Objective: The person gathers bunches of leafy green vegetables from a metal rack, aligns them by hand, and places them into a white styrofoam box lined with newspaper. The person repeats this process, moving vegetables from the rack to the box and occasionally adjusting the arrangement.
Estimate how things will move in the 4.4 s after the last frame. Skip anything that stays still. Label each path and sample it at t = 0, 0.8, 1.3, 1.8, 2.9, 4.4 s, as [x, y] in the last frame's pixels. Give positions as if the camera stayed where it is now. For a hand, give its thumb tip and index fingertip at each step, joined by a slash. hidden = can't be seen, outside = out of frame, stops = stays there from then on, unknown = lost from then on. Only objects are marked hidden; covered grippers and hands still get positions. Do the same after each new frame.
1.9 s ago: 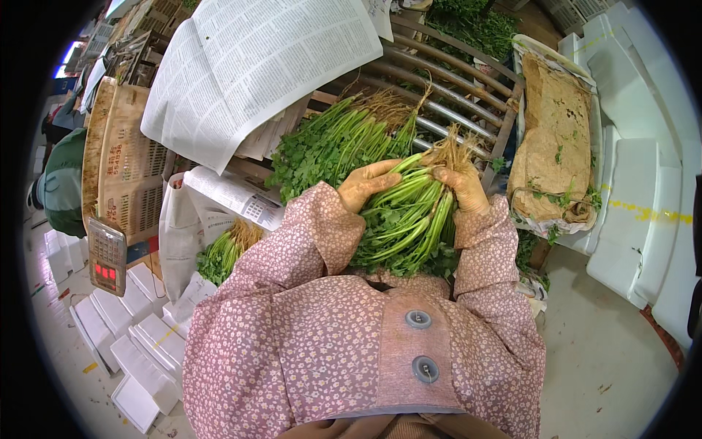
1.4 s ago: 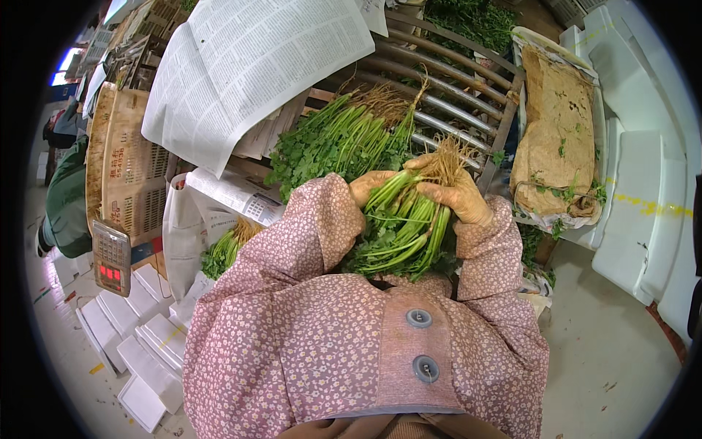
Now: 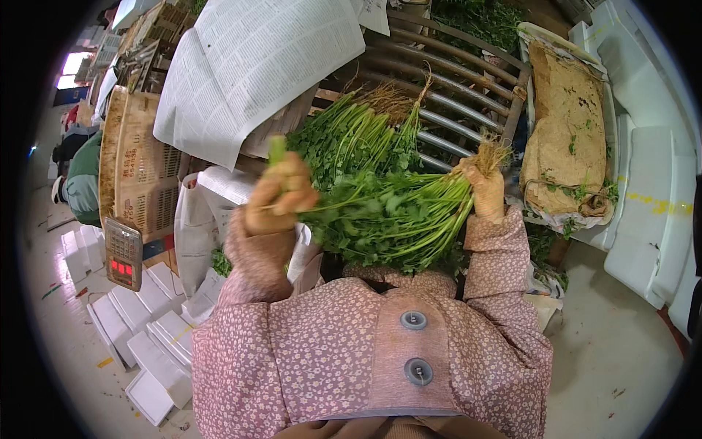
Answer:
bunch of leafy greens with roots: [400, 214] [437, 199] [441, 197] [515, 218] [435, 110] [419, 99]
left hand: [269, 174]/[285, 160] [423, 121]/[428, 92] [447, 151]/[455, 142] [390, 172]/[389, 163] [434, 170]/[440, 174] [420, 181]/[418, 168]
right hand: [469, 164]/[464, 160] [479, 138]/[475, 133] [469, 135]/[467, 116] [596, 176]/[595, 162] [439, 201]/[433, 177] [391, 147]/[392, 129]

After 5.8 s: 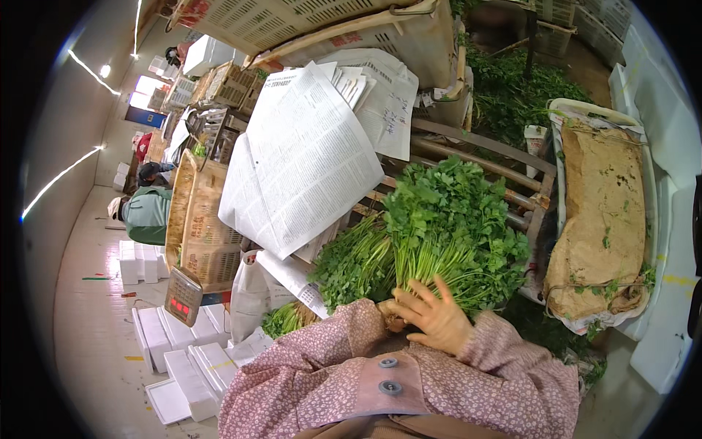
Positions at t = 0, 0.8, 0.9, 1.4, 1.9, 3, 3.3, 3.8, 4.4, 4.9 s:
bunch of leafy greens with roots: [450, 239] [459, 217] [460, 211] [502, 221] [467, 216] [299, 339] [307, 336] [305, 338] [309, 336] [308, 331]
left hand: [413, 305]/[416, 307] [354, 322]/[353, 304] [350, 324]/[348, 307] [370, 310]/[357, 287] [323, 335]/[310, 313] [230, 376]/[221, 369] [274, 332]/[272, 324] [312, 350]/[294, 337] [333, 363]/[309, 334] [335, 362]/[310, 333]
right hand: [408, 336]/[391, 304] [432, 256]/[434, 251] [446, 246]/[448, 239] [577, 227]/[563, 216] [517, 190]/[493, 176] [282, 312]/[284, 315] [295, 312]/[295, 315] [335, 326]/[346, 316] [329, 345]/[332, 332] [288, 274]/[292, 270]

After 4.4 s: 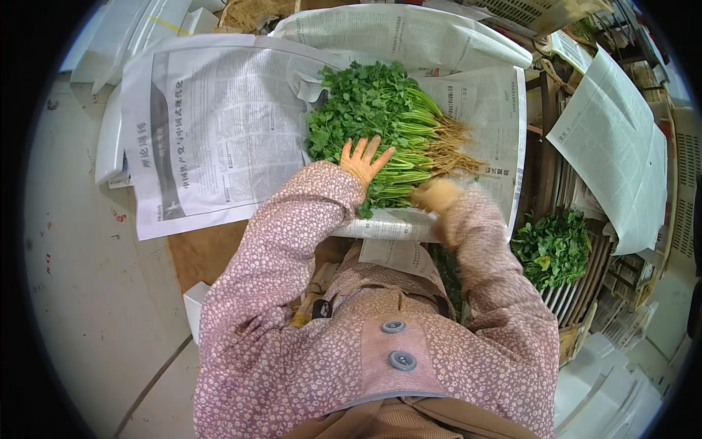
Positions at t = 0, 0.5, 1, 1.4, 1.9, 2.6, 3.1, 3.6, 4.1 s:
bunch of leafy greens with roots: [378, 143] [389, 140] [410, 143] [390, 134] [445, 143] stops
bunch of leafy greens with roots: [551, 248] [551, 248] [551, 248] [551, 248] [551, 248] [564, 248] [561, 253] [548, 246] [562, 268]
newspaper sheet with headline: [217, 132] [217, 132] [217, 132] [253, 120] [271, 113] [493, 222] stops
left hand: [359, 199]/[391, 147] [363, 200]/[392, 147] [365, 202]/[391, 148] [246, 95]/[240, 67] [242, 65]/[242, 57] [543, 267]/[567, 248] [551, 250]/[565, 230] [553, 223]/[560, 205] [562, 240]/[572, 258]
right hand: [415, 198]/[422, 188] [558, 169]/[548, 160] [593, 237]/[595, 212] [365, 162]/[390, 129] [454, 213]/[455, 191] [571, 264]/[564, 259] [561, 265]/[556, 264] [513, 340]/[508, 334] [523, 294]/[523, 285]

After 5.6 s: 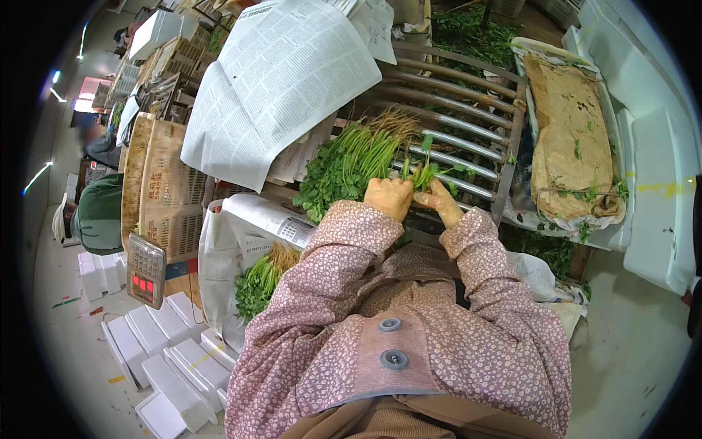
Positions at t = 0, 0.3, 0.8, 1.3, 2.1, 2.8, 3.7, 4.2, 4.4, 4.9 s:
bunch of leafy greens with roots: [351, 162] [351, 162] [351, 162] [351, 162] [350, 154] [385, 185] [401, 184] [399, 191] stops
left hand: [408, 196]/[406, 187] [409, 171]/[408, 159] [430, 182]/[425, 167] [430, 178]/[428, 170] [411, 158]/[407, 152] [391, 174]/[364, 158] [390, 179]/[386, 165] [381, 177]/[380, 156] [381, 177]/[381, 155] [396, 171]/[399, 162]
right hand: [418, 193]/[415, 175] [434, 178]/[433, 184] [433, 170]/[436, 169] [435, 169]/[436, 164] [543, 266]/[557, 263] [392, 149]/[407, 134] [432, 157]/[430, 145] [423, 170]/[422, 150] [421, 169]/[425, 157] [419, 190]/[421, 171]

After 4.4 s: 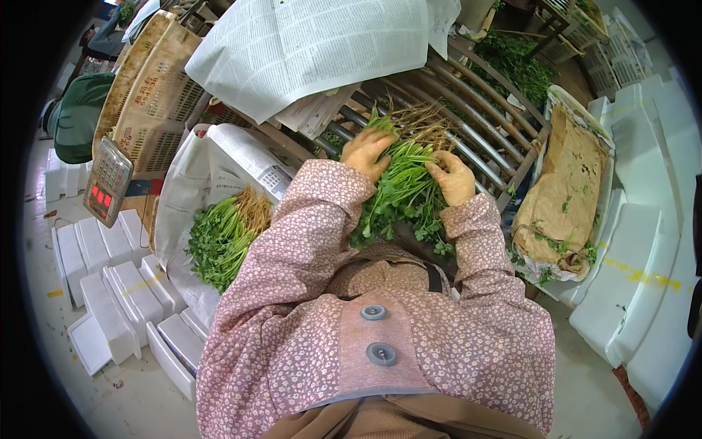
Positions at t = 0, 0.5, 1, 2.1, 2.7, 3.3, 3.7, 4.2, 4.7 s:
bunch of leafy greens with roots: [401, 181] [402, 179] [408, 176] [379, 158] [388, 152] [388, 167] [386, 156] [361, 140] [386, 167]
left hand: [387, 157]/[395, 136] [403, 157]/[408, 149] [401, 167]/[391, 146] [421, 216]/[429, 211] [439, 181]/[441, 175] [427, 171]/[430, 156] [430, 173]/[431, 174] [545, 129]/[539, 106] [388, 158]/[387, 124]
right hand: [427, 165]/[434, 154] [419, 184]/[426, 167] [405, 236]/[412, 228] [439, 179]/[444, 173] [462, 208]/[453, 201] [521, 263]/[531, 261] [446, 174]/[441, 172] [480, 200]/[479, 196] [451, 157]/[460, 164]

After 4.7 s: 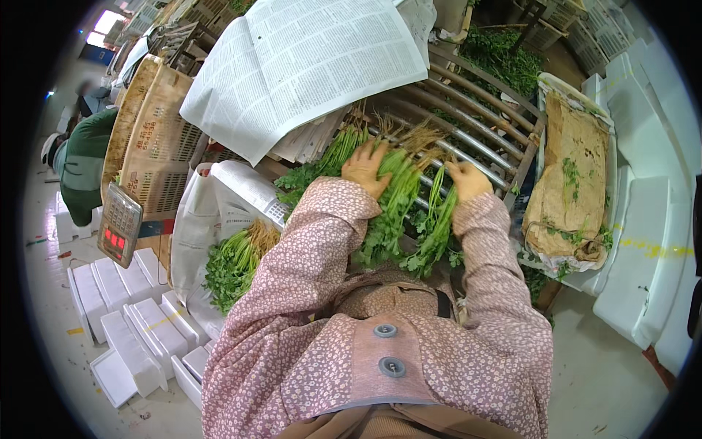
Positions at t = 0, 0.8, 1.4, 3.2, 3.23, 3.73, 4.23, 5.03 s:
bunch of leafy greens with roots: [384, 187] [362, 176] [380, 189] [404, 197] [404, 197] [394, 196] [388, 205] [490, 256]
left hand: [387, 176]/[381, 142] [400, 188]/[403, 158] [356, 160]/[334, 136] [410, 195]/[403, 175] [413, 195]/[405, 174] [408, 174]/[402, 161] [393, 175]/[389, 172] [377, 157]/[383, 156]
right hand: [449, 165]/[460, 171] [426, 142]/[419, 145] [414, 142]/[423, 138] [414, 158]/[412, 150] [418, 156]/[416, 151] [427, 160]/[423, 153] [404, 151]/[403, 148] [590, 214]/[577, 220]

